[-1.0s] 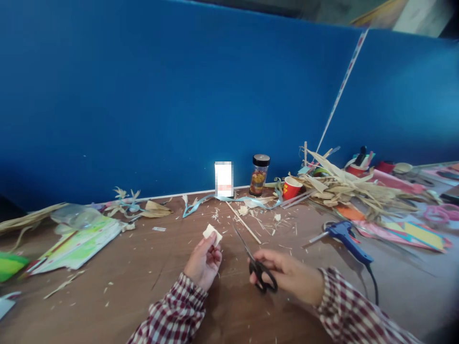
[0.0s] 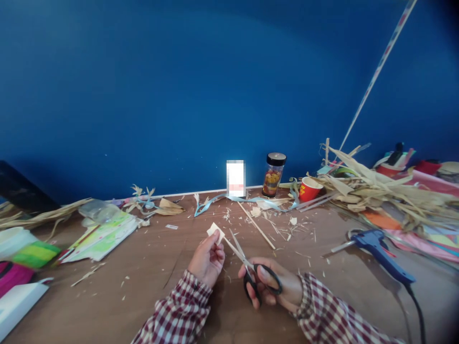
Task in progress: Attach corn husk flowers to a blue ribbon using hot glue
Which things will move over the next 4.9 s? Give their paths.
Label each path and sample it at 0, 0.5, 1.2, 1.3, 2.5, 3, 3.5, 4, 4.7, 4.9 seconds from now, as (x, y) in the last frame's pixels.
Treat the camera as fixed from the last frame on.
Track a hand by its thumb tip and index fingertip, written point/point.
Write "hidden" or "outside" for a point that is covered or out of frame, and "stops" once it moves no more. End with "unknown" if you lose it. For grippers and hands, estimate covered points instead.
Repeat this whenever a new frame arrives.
pale corn husk piece: (216, 232) (220, 234) (220, 235) (220, 235) (217, 233) (218, 233) (206, 227) (218, 228) (235, 240) (244, 248)
left hand: (218, 233)/(217, 234) (223, 235)/(221, 238) (225, 236)/(224, 236) (225, 237)/(226, 234) (223, 236)/(223, 237) (224, 236)/(224, 237) (209, 228)/(211, 225) (221, 233)/(219, 229) (241, 244)/(239, 242) (247, 251)/(247, 245)
right hand: (258, 267)/(241, 276) (259, 264)/(242, 273) (255, 263)/(242, 272) (257, 264)/(242, 273) (253, 263)/(243, 274) (253, 263)/(245, 276) (255, 291)/(257, 265) (264, 306)/(259, 275) (250, 277)/(245, 266) (248, 266)/(250, 250)

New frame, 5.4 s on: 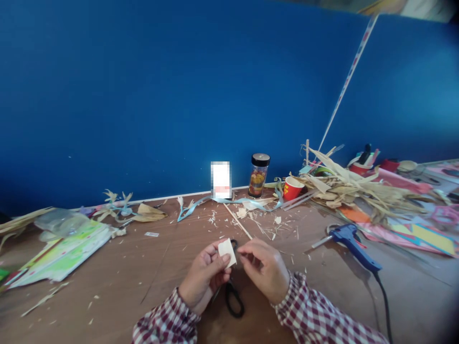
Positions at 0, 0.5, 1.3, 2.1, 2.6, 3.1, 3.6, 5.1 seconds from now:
pale corn husk piece: (227, 252) (230, 254) (233, 264) (224, 257) (231, 262) (233, 271) (233, 255) (233, 251)
small corn husk strip: hidden hidden hidden (253, 246) (256, 242) (258, 237) stops
left hand: (230, 256)/(229, 243) (231, 255)/(225, 235) (232, 257)/(235, 258) (221, 248)/(222, 245) (232, 258)/(227, 245) (236, 263)/(234, 254) (220, 247)/(219, 241) (231, 256)/(229, 256)
right hand: (242, 260)/(238, 254) (243, 257)/(239, 258) (240, 256)/(237, 256) (255, 236)/(254, 237) (249, 248)/(243, 234) (239, 269)/(234, 268) (243, 256)/(239, 256) (241, 252)/(240, 251)

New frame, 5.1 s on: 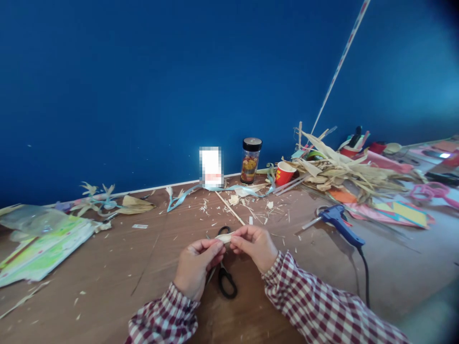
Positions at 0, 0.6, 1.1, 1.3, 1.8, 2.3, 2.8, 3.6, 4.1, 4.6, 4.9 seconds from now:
black-handled scissors: (222, 269) (222, 269) (222, 269) (222, 269) (222, 269) (222, 269) (218, 261) (222, 256) (220, 251) (224, 248) (218, 256)
pale corn husk piece: (224, 238) (224, 240) (227, 240) (229, 245) (228, 249) (213, 233) (196, 226) (173, 221) (187, 225) (198, 228) (190, 225)
left hand: (222, 243)/(220, 243) (222, 243)/(219, 245) (223, 242)/(215, 232) (230, 250)/(224, 237) (231, 253)/(228, 249) (216, 241)/(214, 243) (200, 233)/(199, 232) (178, 224)/(176, 225) (191, 229)/(190, 229) (200, 234)/(199, 233) (192, 231)/(192, 227)
right hand: (232, 238)/(232, 237) (231, 240)/(233, 240) (234, 238)/(241, 228) (233, 243)/(238, 230) (235, 240)/(237, 233) (227, 254)/(230, 244) (229, 278)/(219, 241) (237, 258)/(227, 249) (219, 268)/(218, 248) (228, 257)/(219, 249) (226, 269)/(216, 262)

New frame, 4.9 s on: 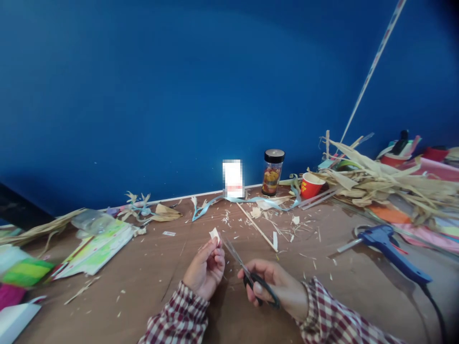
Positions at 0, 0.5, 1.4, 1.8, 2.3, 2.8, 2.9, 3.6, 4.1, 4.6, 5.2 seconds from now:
black-handled scissors: (249, 274) (248, 275) (247, 274) (248, 274) (249, 272) (252, 272) (252, 272) (250, 270) (258, 286) stops
pale corn husk piece: (214, 236) (214, 235) (214, 234) (214, 234) (216, 236) (216, 237) (216, 237) (216, 235) (244, 254) (240, 252) (235, 245)
small corn husk strip: hidden hidden hidden hidden hidden hidden hidden hidden hidden (253, 247) (278, 236)
left hand: (216, 243)/(216, 238) (216, 241)/(216, 237) (216, 241)/(216, 237) (217, 241)/(215, 238) (223, 242)/(218, 242) (223, 242)/(219, 241) (222, 242)/(218, 241) (221, 242)/(218, 239) (248, 260)/(243, 263) (241, 254)/(238, 258) (235, 250)/(232, 244)
right hand: (254, 289)/(241, 279) (252, 291)/(242, 282) (253, 289)/(242, 281) (253, 288)/(242, 281) (258, 276)/(242, 279) (257, 272)/(245, 279) (258, 270)/(246, 279) (266, 293)/(254, 271) (249, 282)/(260, 265) (263, 251)/(262, 260) (287, 235)/(284, 239)

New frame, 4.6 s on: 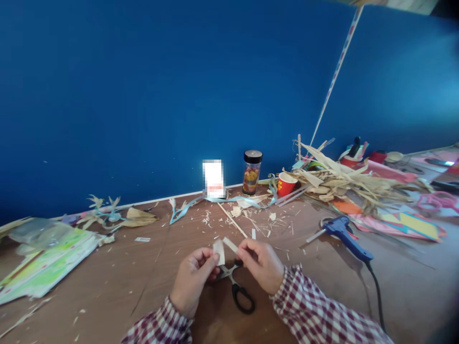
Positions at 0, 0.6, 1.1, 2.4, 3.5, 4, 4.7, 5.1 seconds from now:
pale corn husk piece: (219, 252) (213, 245) (231, 266) (230, 257) (230, 256) (230, 256) (232, 257) (234, 264)
small corn husk strip: (231, 246) (255, 233) stops
left hand: (219, 254)/(216, 258) (213, 250)/(211, 244) (230, 263)/(229, 254) (227, 260)/(230, 257) (224, 259)/(225, 258) (225, 260)/(224, 261) (227, 259)/(220, 246) (233, 269)/(230, 259)
right hand: (241, 248)/(240, 258) (264, 231)/(261, 235) (234, 258)/(234, 257) (234, 258)/(232, 256) (235, 253)/(235, 256) (235, 254)/(236, 255) (240, 248)/(246, 241) (238, 258)/(241, 247)

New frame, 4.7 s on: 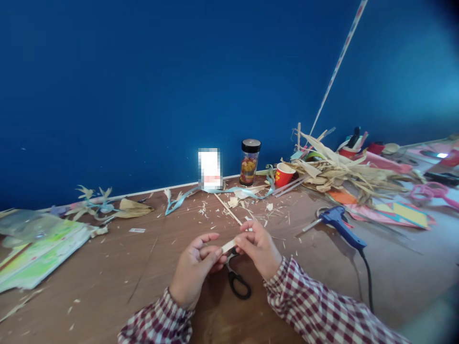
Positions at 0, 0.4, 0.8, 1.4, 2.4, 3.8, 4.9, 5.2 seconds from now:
black-handled scissors: (231, 271) (231, 271) (231, 271) (231, 271) (224, 265) (211, 267) stops
pale corn husk piece: (228, 247) (230, 253) (230, 250) (233, 255) (196, 225) (194, 231) stops
left hand: (223, 248)/(216, 236) (229, 258)/(227, 249) (231, 259)/(226, 246) (234, 263)/(236, 257) (203, 236)/(200, 230) (191, 233)/(191, 226) stops
right hand: (236, 237)/(242, 231) (235, 247)/(238, 237) (238, 236)/(237, 232) (234, 245)/(238, 232) (230, 272)/(234, 260) (223, 270)/(216, 264) (225, 264)/(216, 275) (225, 265)/(216, 275)

